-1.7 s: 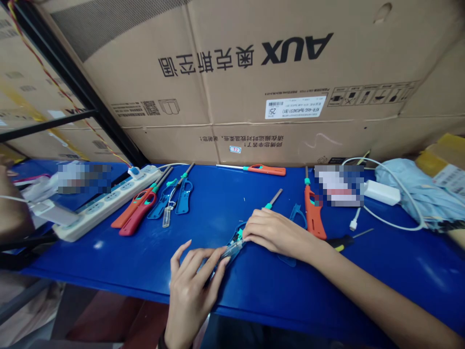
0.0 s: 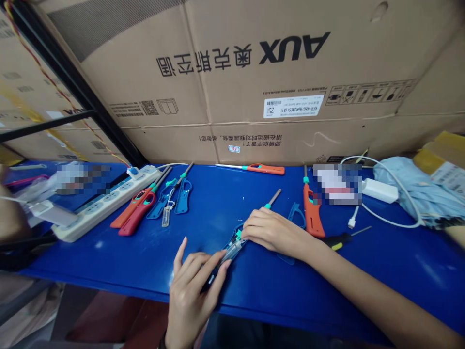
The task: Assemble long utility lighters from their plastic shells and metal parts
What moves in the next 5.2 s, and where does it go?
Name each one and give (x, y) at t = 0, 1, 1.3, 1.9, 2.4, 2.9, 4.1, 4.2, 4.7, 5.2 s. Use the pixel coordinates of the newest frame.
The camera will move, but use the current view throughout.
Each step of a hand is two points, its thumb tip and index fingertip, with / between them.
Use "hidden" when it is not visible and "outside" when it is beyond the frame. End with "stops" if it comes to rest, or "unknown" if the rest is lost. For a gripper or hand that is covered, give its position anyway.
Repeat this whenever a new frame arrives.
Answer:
clear gas cartridge: (229, 254) (224, 260) (220, 264) (222, 266) (226, 261) stops
blue lighter body with metal nozzle: (237, 240) (234, 249) (232, 251) (232, 252) (239, 246) stops
left hand: (224, 265)/(229, 254) (224, 267)/(227, 257) (223, 277)/(220, 256) (219, 280)/(219, 260) (219, 279)/(223, 259) (218, 279)/(222, 260) (221, 274)/(219, 259) (221, 273)/(219, 262) (220, 274)/(219, 262) (214, 275)/(219, 270)
right hand: (246, 238)/(244, 241) (234, 259)/(225, 247) (232, 258)/(224, 252) (231, 262)/(223, 258) (244, 225)/(233, 224) (242, 260)/(230, 251) (244, 255)/(240, 253) stops

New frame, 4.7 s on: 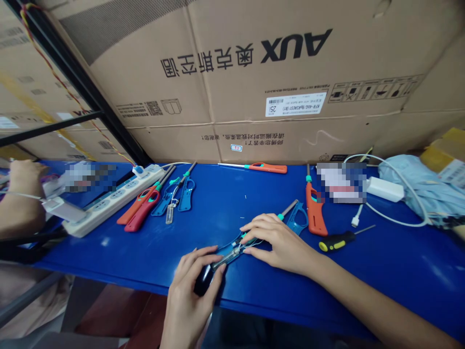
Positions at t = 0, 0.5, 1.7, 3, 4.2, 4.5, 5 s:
left hand: (222, 269)/(221, 258) (217, 271)/(221, 265) (227, 269)/(226, 249) (239, 256)/(239, 246) (251, 246)/(254, 240) (252, 246)/(255, 240) (250, 249)/(260, 240)
right hand: (247, 252)/(242, 246) (246, 251)/(242, 248) (241, 247)/(242, 242) (262, 238)/(262, 238) (262, 242)/(261, 240) (262, 240)/(261, 242) (261, 234)/(261, 236)

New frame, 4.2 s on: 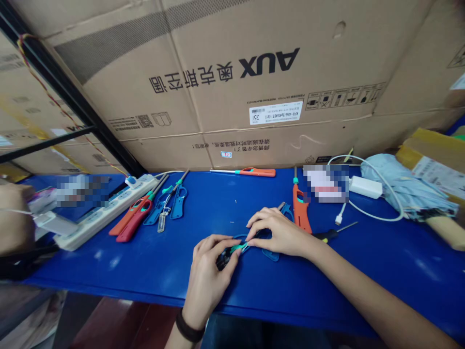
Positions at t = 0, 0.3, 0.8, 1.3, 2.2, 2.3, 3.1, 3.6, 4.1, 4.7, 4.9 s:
blue lighter body with metal nozzle: (235, 249) (235, 248) (236, 244) (238, 246) (241, 245) (240, 244) (239, 243) (235, 241) (230, 241) stops
left hand: (239, 249)/(242, 243) (240, 249)/(243, 244) (238, 252)/(247, 243) (238, 251)/(244, 246) (240, 251)/(247, 243) (239, 250)/(246, 243) (237, 251)/(243, 243) (231, 249)/(239, 241) (226, 246)/(236, 240) stops
right hand: (249, 244)/(249, 243) (250, 243)/(249, 245) (249, 237)/(249, 239) (253, 236)/(252, 235) (256, 231)/(253, 234) (260, 227)/(254, 227) (258, 232)/(254, 231) (253, 232)/(252, 232) stops

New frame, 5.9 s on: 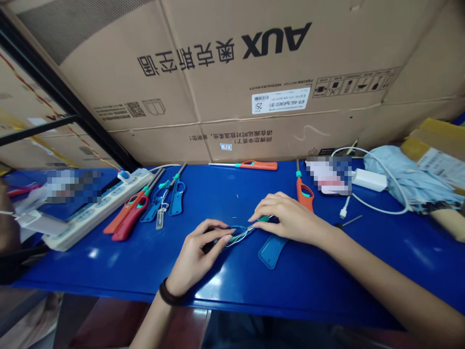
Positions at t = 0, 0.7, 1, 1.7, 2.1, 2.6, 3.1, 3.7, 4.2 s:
blue plastic shell half: (273, 248) (273, 248) (273, 248) (273, 248) (275, 246) (239, 272) (215, 248) (216, 249) (218, 245)
left hand: (228, 239)/(236, 231) (230, 241)/(236, 237) (230, 242)/(238, 237) (230, 242)/(236, 237) (233, 251)/(236, 235) (242, 282)/(245, 264) (186, 251)/(185, 242) (209, 268)/(207, 239) (211, 260)/(213, 236)
right hand: (255, 226)/(252, 225) (242, 237)/(241, 238) (243, 240)/(241, 237) (249, 231)/(255, 230) (281, 252)/(278, 241) (244, 275)/(247, 272) (238, 256)/(227, 230) (232, 249)/(222, 225) (236, 242)/(226, 224)

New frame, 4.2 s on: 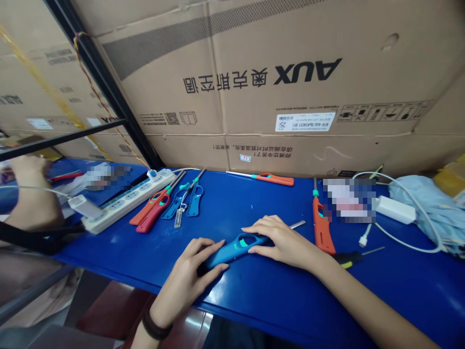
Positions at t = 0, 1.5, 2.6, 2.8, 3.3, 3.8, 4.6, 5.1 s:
blue lighter body with metal nozzle: (240, 246) (259, 238) (259, 241) (259, 241) (256, 240) (250, 256) (267, 237) (271, 237)
blue plastic shell half: (229, 252) (252, 241) (252, 242) (251, 242) (248, 242) (243, 260) (256, 247) (262, 248)
left hand: (224, 265)/(228, 242) (256, 246)/(257, 230) (257, 247)/(260, 235) (259, 247)/(260, 234) (258, 250)/(256, 231) (255, 264)/(251, 241) (296, 237)/(286, 243) (291, 228)/(284, 242)
right hand: (250, 252)/(241, 233) (269, 239)/(264, 232) (269, 238)/(266, 238) (270, 239)/(267, 239) (266, 244)/(256, 232) (261, 265)/(255, 251) (285, 228)/(284, 231) (302, 194)/(290, 195)

